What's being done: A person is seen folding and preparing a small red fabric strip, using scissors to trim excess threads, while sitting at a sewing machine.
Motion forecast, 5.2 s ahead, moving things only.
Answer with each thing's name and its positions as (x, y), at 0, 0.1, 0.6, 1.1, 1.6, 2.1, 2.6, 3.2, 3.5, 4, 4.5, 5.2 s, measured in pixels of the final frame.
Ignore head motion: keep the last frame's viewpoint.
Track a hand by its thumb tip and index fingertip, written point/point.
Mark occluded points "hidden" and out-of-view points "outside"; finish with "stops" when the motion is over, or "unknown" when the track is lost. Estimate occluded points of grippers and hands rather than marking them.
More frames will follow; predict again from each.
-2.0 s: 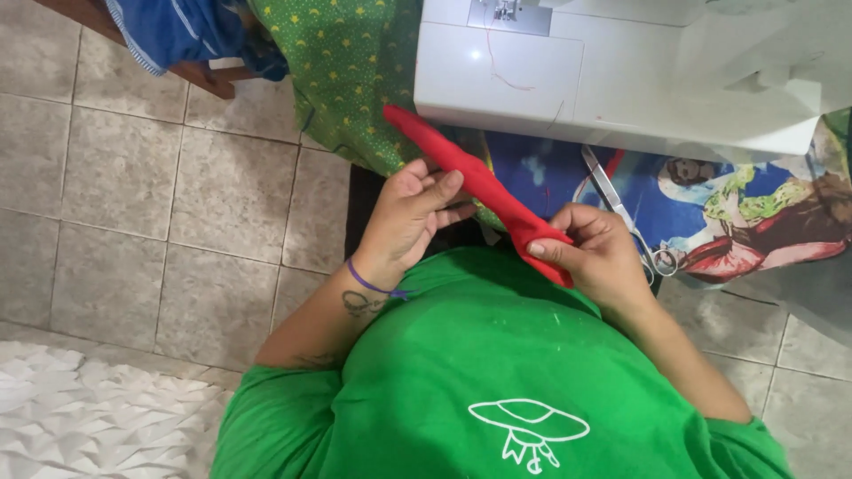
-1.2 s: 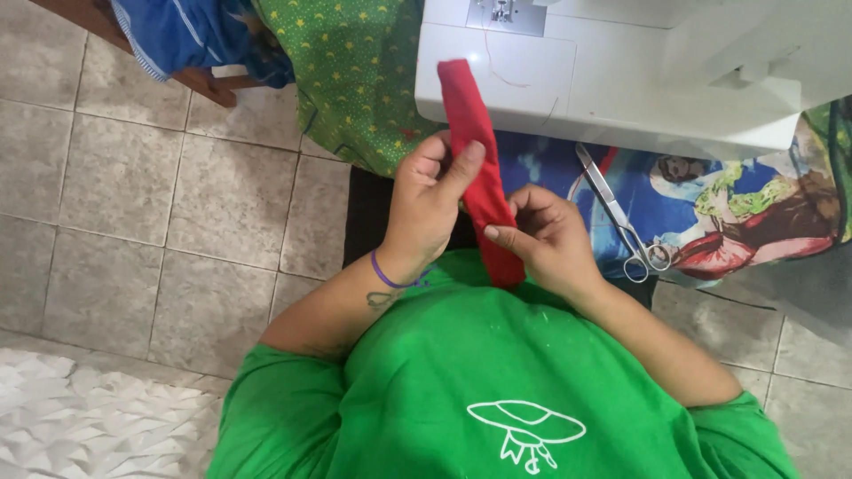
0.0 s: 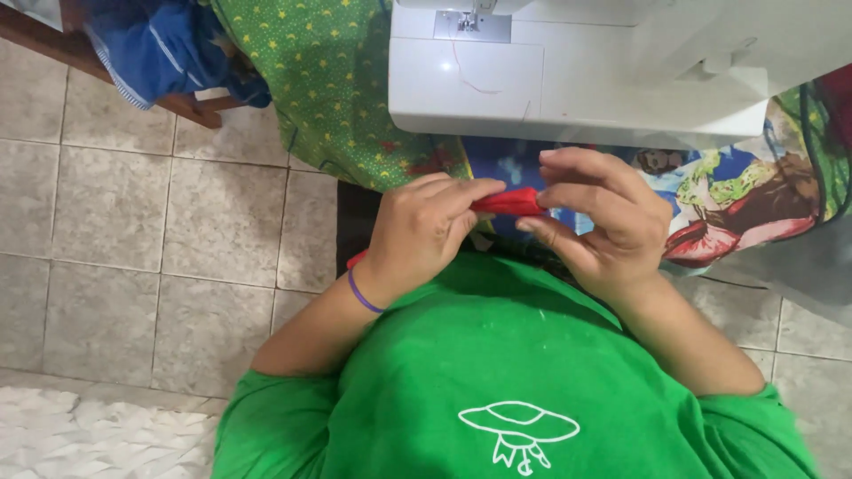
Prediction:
red fabric strip: (503, 202) (505, 208) (504, 228) (510, 221) (511, 219) (508, 220) (508, 223) (494, 249) (484, 249) (501, 229) stops
left hand: (481, 207)/(501, 187) (487, 208)/(503, 192) (493, 221)/(502, 227) (507, 216)/(515, 207) (514, 218)/(508, 207) (500, 201)/(503, 207) (500, 203)/(506, 208) (518, 223)/(520, 226) (510, 220)/(513, 230) (498, 213)/(495, 212) (494, 214)/(490, 209) (494, 228)/(499, 218)
right hand: (520, 214)/(538, 199) (522, 214)/(540, 209) (530, 230)/(544, 227) (537, 222)/(529, 224) (516, 235)/(538, 226) (524, 222)/(544, 214) (531, 227)/(572, 225) (510, 247)/(516, 231) (505, 234)/(509, 218) (513, 241)/(541, 194) (521, 238)/(538, 192) (540, 244)/(572, 203)

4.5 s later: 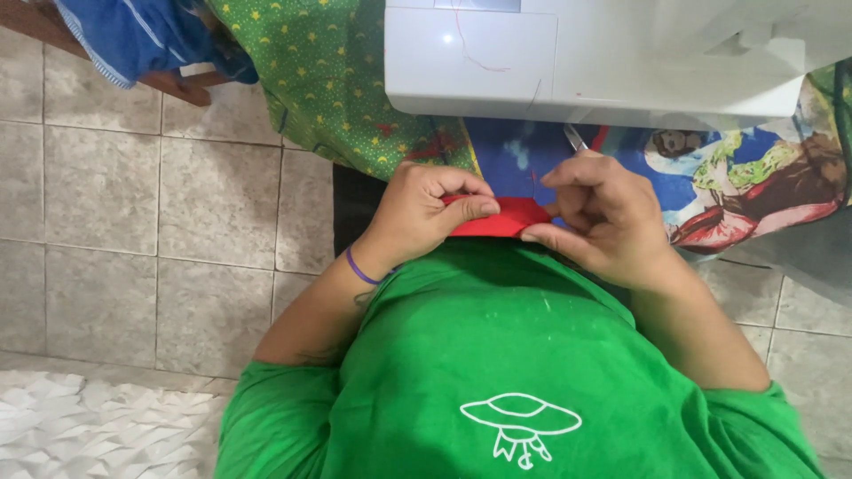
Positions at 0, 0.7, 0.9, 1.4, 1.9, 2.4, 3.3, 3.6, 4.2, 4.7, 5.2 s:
red fabric strip: (503, 220) (509, 216) (510, 203) (506, 212) (515, 210) (509, 202) (514, 218) (513, 227) (509, 222) (519, 204) (509, 213)
left hand: (499, 204)/(495, 198) (499, 219)/(505, 209) (488, 206)/(493, 196) (492, 205)/(502, 199) (507, 216)/(511, 206) (511, 211)/(513, 198) (513, 213)/(526, 204) (519, 211)/(532, 208) (513, 207)/(523, 206) (505, 193)/(514, 191) (502, 187)/(513, 193)
right hand: (528, 230)/(547, 180) (550, 237)/(586, 195) (578, 238)/(626, 189) (532, 221)/(534, 216) (552, 198)/(542, 197) (525, 217)/(536, 189) (510, 231)/(519, 229) (511, 228)/(531, 231) (497, 251)/(495, 236) (516, 222)/(518, 219) (499, 242)/(498, 233)

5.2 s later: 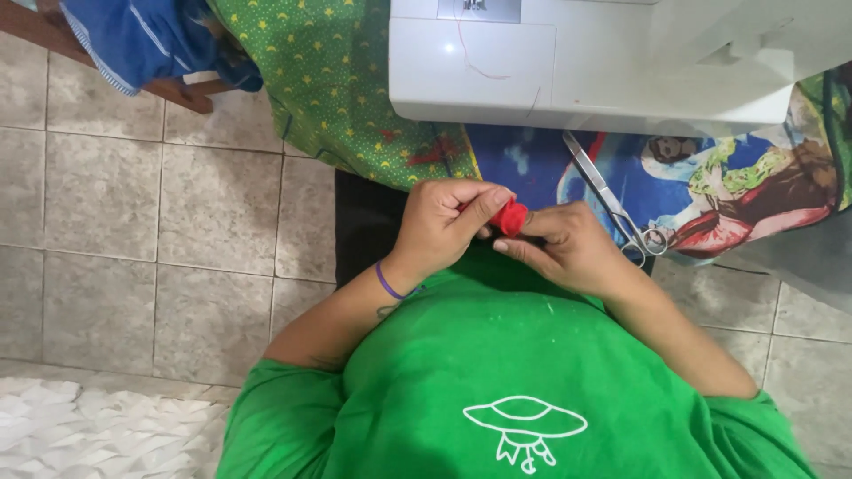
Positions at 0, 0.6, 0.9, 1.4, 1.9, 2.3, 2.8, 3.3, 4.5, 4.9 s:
left hand: (503, 191)/(514, 197) (486, 204)/(491, 207) (485, 203)/(490, 208) (512, 220)/(512, 212) (502, 215)/(511, 206) (506, 212)/(516, 202) (506, 226)/(510, 214) (509, 224)/(517, 215) (510, 231)/(514, 222) (514, 225)/(517, 216)
right hand: (500, 246)/(499, 237) (527, 232)/(544, 221) (531, 223)/(553, 212) (534, 222)/(531, 222) (536, 208)/(528, 203) (526, 206)/(527, 200) (534, 213)/(537, 210) (530, 217)/(531, 216) (543, 212)/(536, 210) (540, 204)/(551, 193)

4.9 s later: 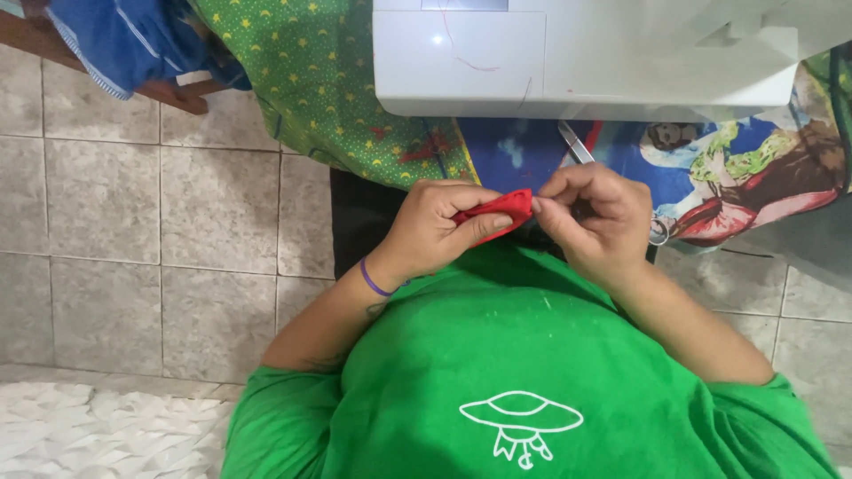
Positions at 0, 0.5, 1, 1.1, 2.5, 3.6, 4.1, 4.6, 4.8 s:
red fabric strip: (507, 209) (507, 218) (509, 210) (507, 208) (491, 217) (516, 198) (512, 198) (519, 211) (516, 219)
left hand: (509, 221)/(511, 211) (509, 220)/(514, 210) (501, 221)/(502, 209) (512, 227)/(513, 198) (488, 182)/(495, 187) (500, 198)/(507, 198) (504, 203)/(504, 208) (500, 212)/(505, 218) (498, 219)/(501, 214)
right hand: (536, 198)/(546, 186) (519, 221)/(515, 213) (547, 209)/(543, 209) (542, 209)/(545, 205) (555, 211)/(561, 202) (520, 209)/(520, 213) (520, 207)/(519, 212) (545, 194)/(538, 200) (545, 202)/(537, 208)

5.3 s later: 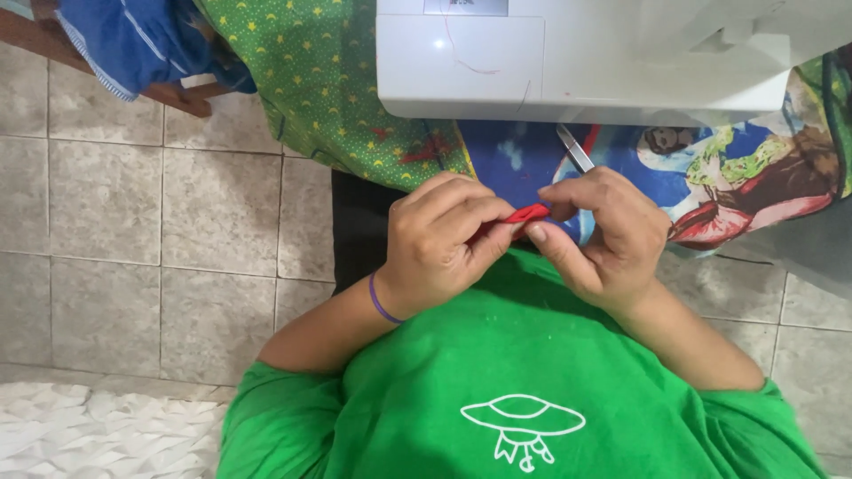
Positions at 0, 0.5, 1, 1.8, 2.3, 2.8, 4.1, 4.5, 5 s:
red fabric strip: (524, 216) (521, 225) (526, 217) (522, 222) (514, 220) (511, 229) (521, 213) (519, 205) (507, 247)
left hand: (518, 212)/(512, 214) (516, 214)/(516, 212) (504, 208)/(518, 206) (514, 215)/(520, 215) (518, 221)/(503, 219) (519, 217)/(504, 215) (512, 216)/(515, 217) (515, 216)/(507, 214) (480, 235)/(477, 235)
right hand: (530, 221)/(542, 194) (526, 222)/(532, 222) (522, 218)/(532, 200) (531, 213)/(532, 211) (523, 223)/(528, 221) (526, 213)/(527, 210) (532, 211)/(526, 219) (517, 219)/(519, 217) (524, 237)/(531, 231)

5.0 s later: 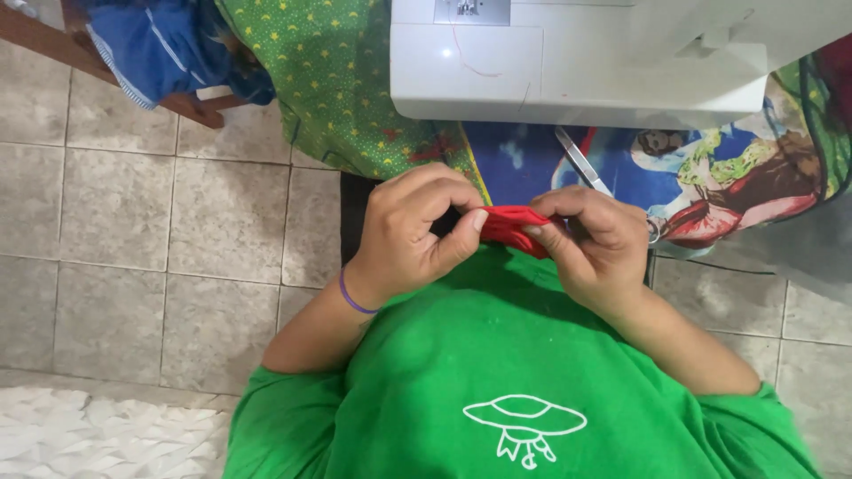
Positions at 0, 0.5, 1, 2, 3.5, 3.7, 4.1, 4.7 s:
red fabric strip: (511, 226) (511, 247) (508, 240) (515, 200) (499, 219) (500, 222) (501, 225) (505, 210)
left hand: (486, 208)/(484, 211) (501, 228)/(512, 224) (506, 240)/(497, 238) (507, 211)/(509, 188) (484, 205)/(488, 190) (485, 198)/(489, 181) (499, 213)/(499, 186) (505, 211)/(512, 184)
right hand: (526, 221)/(533, 215) (528, 246)/(546, 215) (513, 246)/(530, 231) (513, 211)/(524, 207) (521, 203)/(530, 171) (519, 209)/(524, 195) (516, 210)/(520, 203) (511, 204)/(524, 207)

